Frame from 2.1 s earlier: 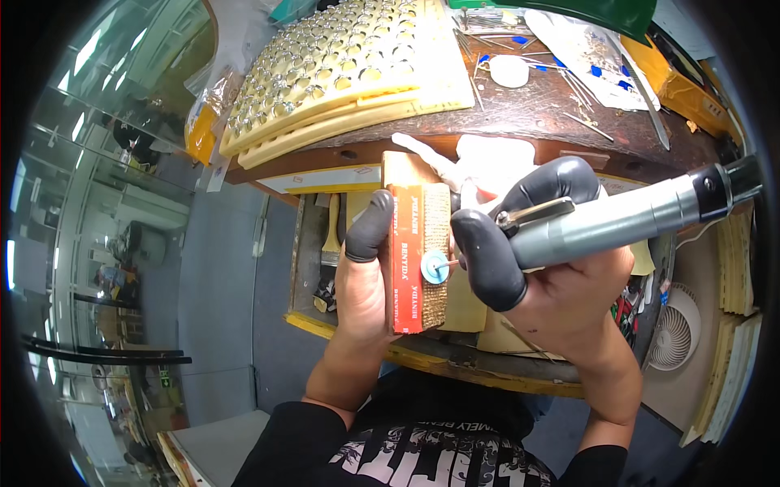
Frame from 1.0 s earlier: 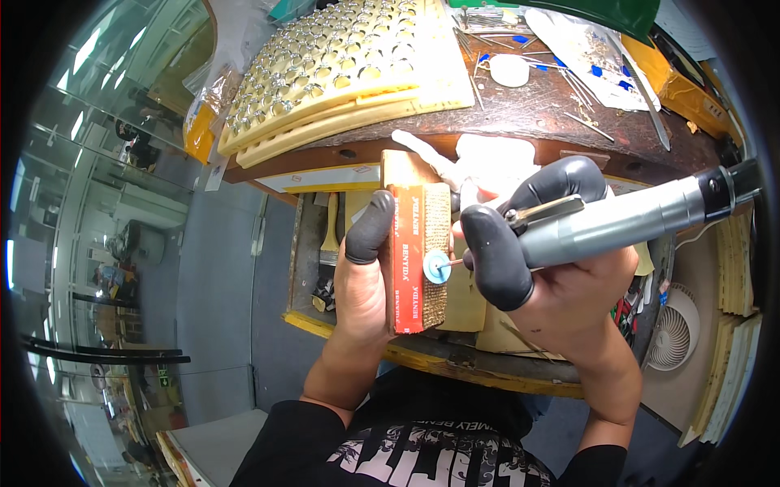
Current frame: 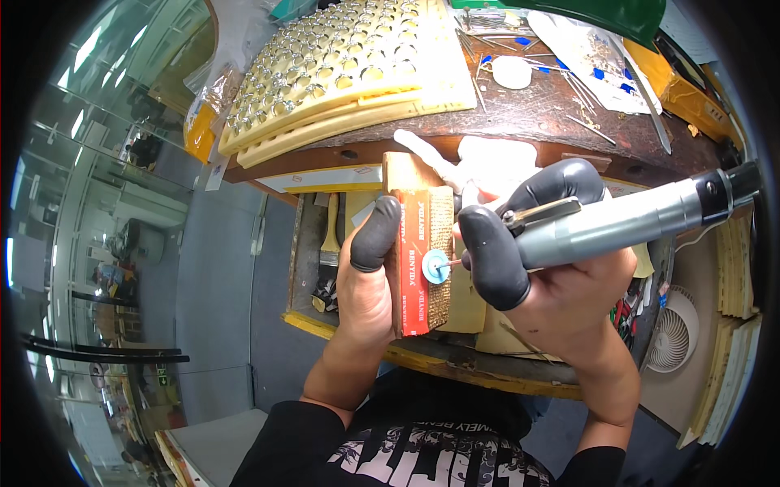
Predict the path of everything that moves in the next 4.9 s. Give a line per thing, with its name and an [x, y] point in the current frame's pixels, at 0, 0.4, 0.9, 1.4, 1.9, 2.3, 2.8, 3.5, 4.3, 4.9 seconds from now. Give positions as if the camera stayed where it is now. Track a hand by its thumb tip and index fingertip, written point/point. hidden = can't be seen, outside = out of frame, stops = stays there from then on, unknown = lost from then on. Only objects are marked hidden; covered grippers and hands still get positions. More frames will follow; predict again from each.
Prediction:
left hand: [376, 201]/[441, 161] [373, 204]/[438, 168] [377, 202]/[425, 182] [378, 206]/[430, 187] [374, 208]/[430, 189] [380, 208]/[431, 189] [376, 208]/[430, 186] [335, 203]/[425, 172] [374, 207]/[425, 193] [375, 209]/[431, 193]

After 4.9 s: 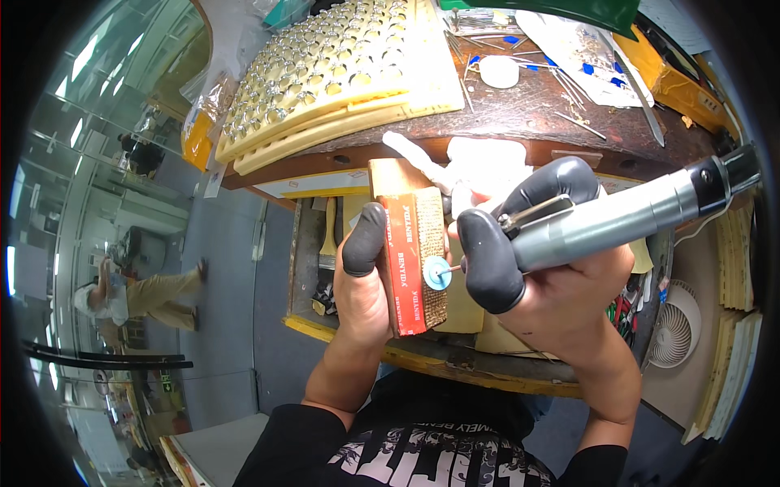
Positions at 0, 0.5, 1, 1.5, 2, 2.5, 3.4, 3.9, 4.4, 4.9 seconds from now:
gray rotary tool with blue wheel: [597, 223] [589, 233] [588, 228] [588, 233] [589, 233] [590, 226] [579, 224] [571, 218] [560, 211] [563, 212]
left hand: [367, 213]/[422, 195] [343, 202]/[415, 174] [364, 209]/[435, 175] [351, 206]/[413, 188] [364, 206]/[417, 192] [368, 207]/[421, 191] [356, 211]/[416, 181] [352, 204]/[413, 188] [342, 216]/[403, 184] [347, 206]/[408, 184]
right hand: [465, 232]/[485, 226] [458, 235]/[481, 228] [454, 247]/[476, 228] [461, 244]/[482, 231] [461, 240]/[482, 232] [461, 237]/[485, 233] [458, 233]/[490, 238] [452, 230]/[492, 238] [452, 254]/[480, 221] [457, 252]/[473, 209]

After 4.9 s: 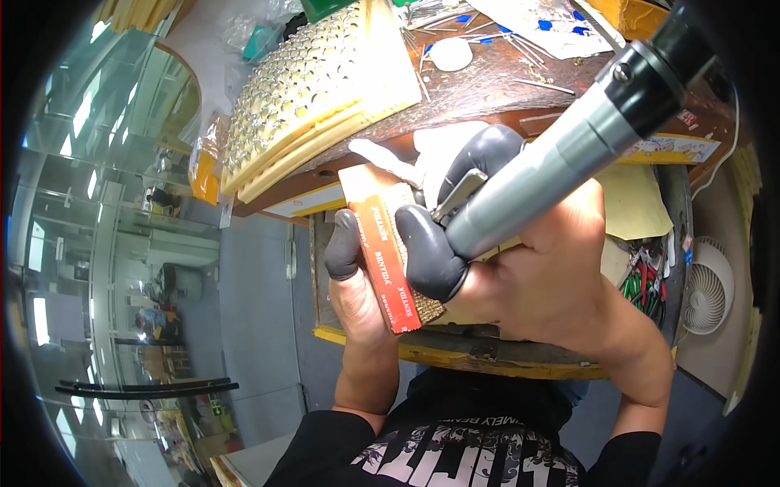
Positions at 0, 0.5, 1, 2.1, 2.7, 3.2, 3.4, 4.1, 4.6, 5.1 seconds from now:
gray rotary tool with blue wheel: [534, 181] [545, 180] [550, 184] [560, 188] [560, 187] [561, 188] [561, 189] [563, 188] [576, 176] [558, 170]
left hand: [325, 218]/[378, 186] [330, 211]/[376, 180] [326, 215]/[384, 177] [324, 219]/[390, 181] [318, 219]/[397, 184] [321, 216]/[398, 185] [316, 218]/[395, 188] [319, 217]/[400, 186] [326, 215]/[410, 185] [326, 214]/[399, 169]
right hand: [428, 244]/[431, 198] [433, 204]/[454, 192] [430, 217]/[461, 219] [420, 221]/[456, 225] [425, 219]/[453, 222] [427, 216]/[458, 221] [428, 219]/[461, 220] [431, 220]/[458, 217] [452, 216]/[464, 196] [426, 207]/[449, 204]

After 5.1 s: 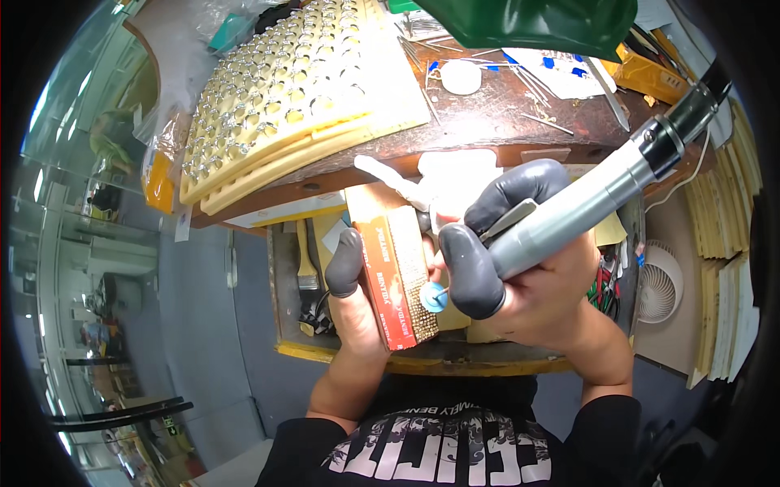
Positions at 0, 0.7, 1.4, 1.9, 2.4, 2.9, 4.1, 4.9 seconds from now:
gray rotary tool with blue wheel: [573, 212] [565, 217] [564, 215] [562, 210] [554, 205] [563, 205] [563, 212] [566, 214]
left hand: [325, 234]/[400, 188] [343, 234]/[410, 227] [340, 239]/[408, 205] [306, 246]/[391, 195] [312, 249]/[386, 189] [322, 243]/[392, 191] [332, 243]/[406, 200] [331, 245]/[399, 204]
right hand: [450, 235]/[473, 233] [440, 240]/[467, 244] [435, 247]/[465, 236] [434, 238]/[468, 237] [426, 253]/[471, 255] [435, 249]/[476, 250] [435, 241]/[468, 243] [440, 239]/[469, 241]

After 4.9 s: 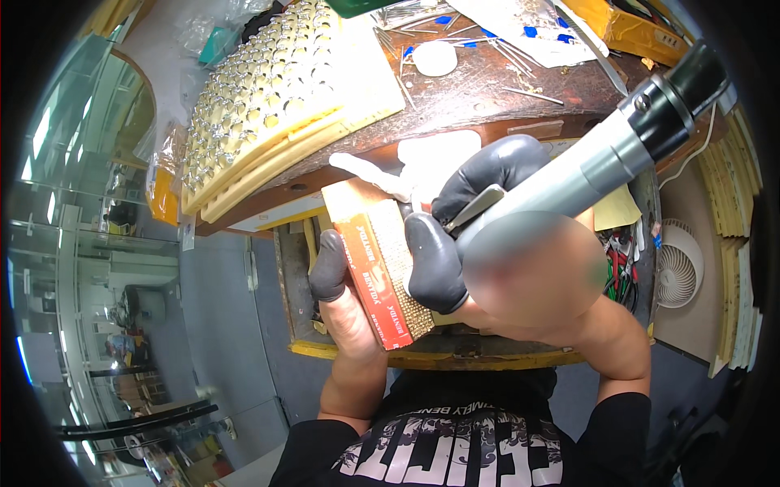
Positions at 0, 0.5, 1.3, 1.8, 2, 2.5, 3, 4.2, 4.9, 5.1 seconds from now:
gray rotary tool with blue wheel: [557, 191] [557, 191] [558, 189] [556, 189] [557, 189] [551, 189] [555, 199] [548, 182] [541, 176] [544, 176]
left hand: [309, 244]/[376, 197] [308, 241]/[381, 194] [317, 246]/[384, 201] [309, 240]/[384, 189] [306, 249]/[386, 189] [305, 248]/[377, 191] [303, 242]/[378, 196] [317, 220]/[396, 195] [324, 220]/[389, 194] [325, 221]/[389, 192]
right hand: [416, 229]/[449, 229] [411, 239]/[449, 232] [410, 238]/[448, 231] [407, 243]/[447, 233] [408, 241]/[449, 237] [410, 247]/[455, 251] [411, 248]/[450, 245] [429, 209]/[444, 202] [429, 205]/[439, 201] [427, 204]/[435, 220]

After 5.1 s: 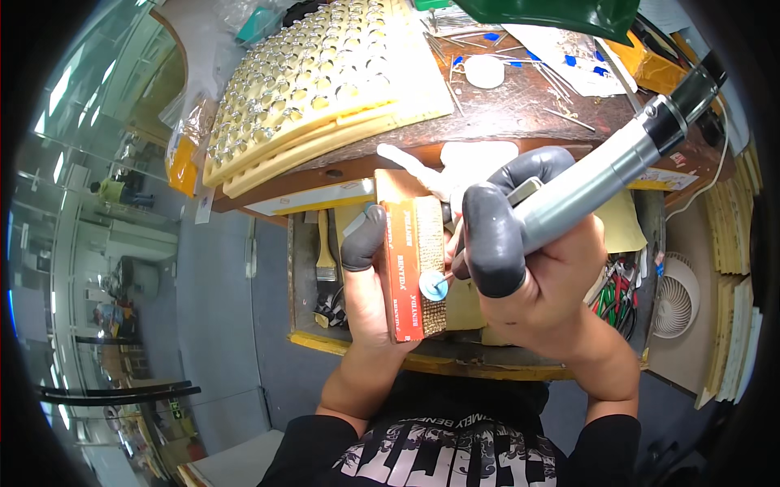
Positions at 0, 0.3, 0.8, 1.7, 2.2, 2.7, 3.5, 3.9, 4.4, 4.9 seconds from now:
left hand: [361, 209]/[424, 191] [350, 214]/[425, 191] [346, 214]/[427, 193] [354, 211]/[418, 185] [357, 212]/[424, 200] [345, 220]/[422, 188] [340, 220]/[417, 197] [330, 234]/[416, 206] [330, 237]/[414, 199] [331, 236]/[411, 191]
right hand: [476, 202]/[476, 219] [474, 200]/[468, 224] [471, 204]/[468, 225] [467, 221]/[463, 227] [459, 221]/[461, 227] [464, 220]/[465, 220] [457, 228]/[465, 217] [459, 230]/[459, 222] [465, 224]/[464, 229] [462, 224]/[466, 228]

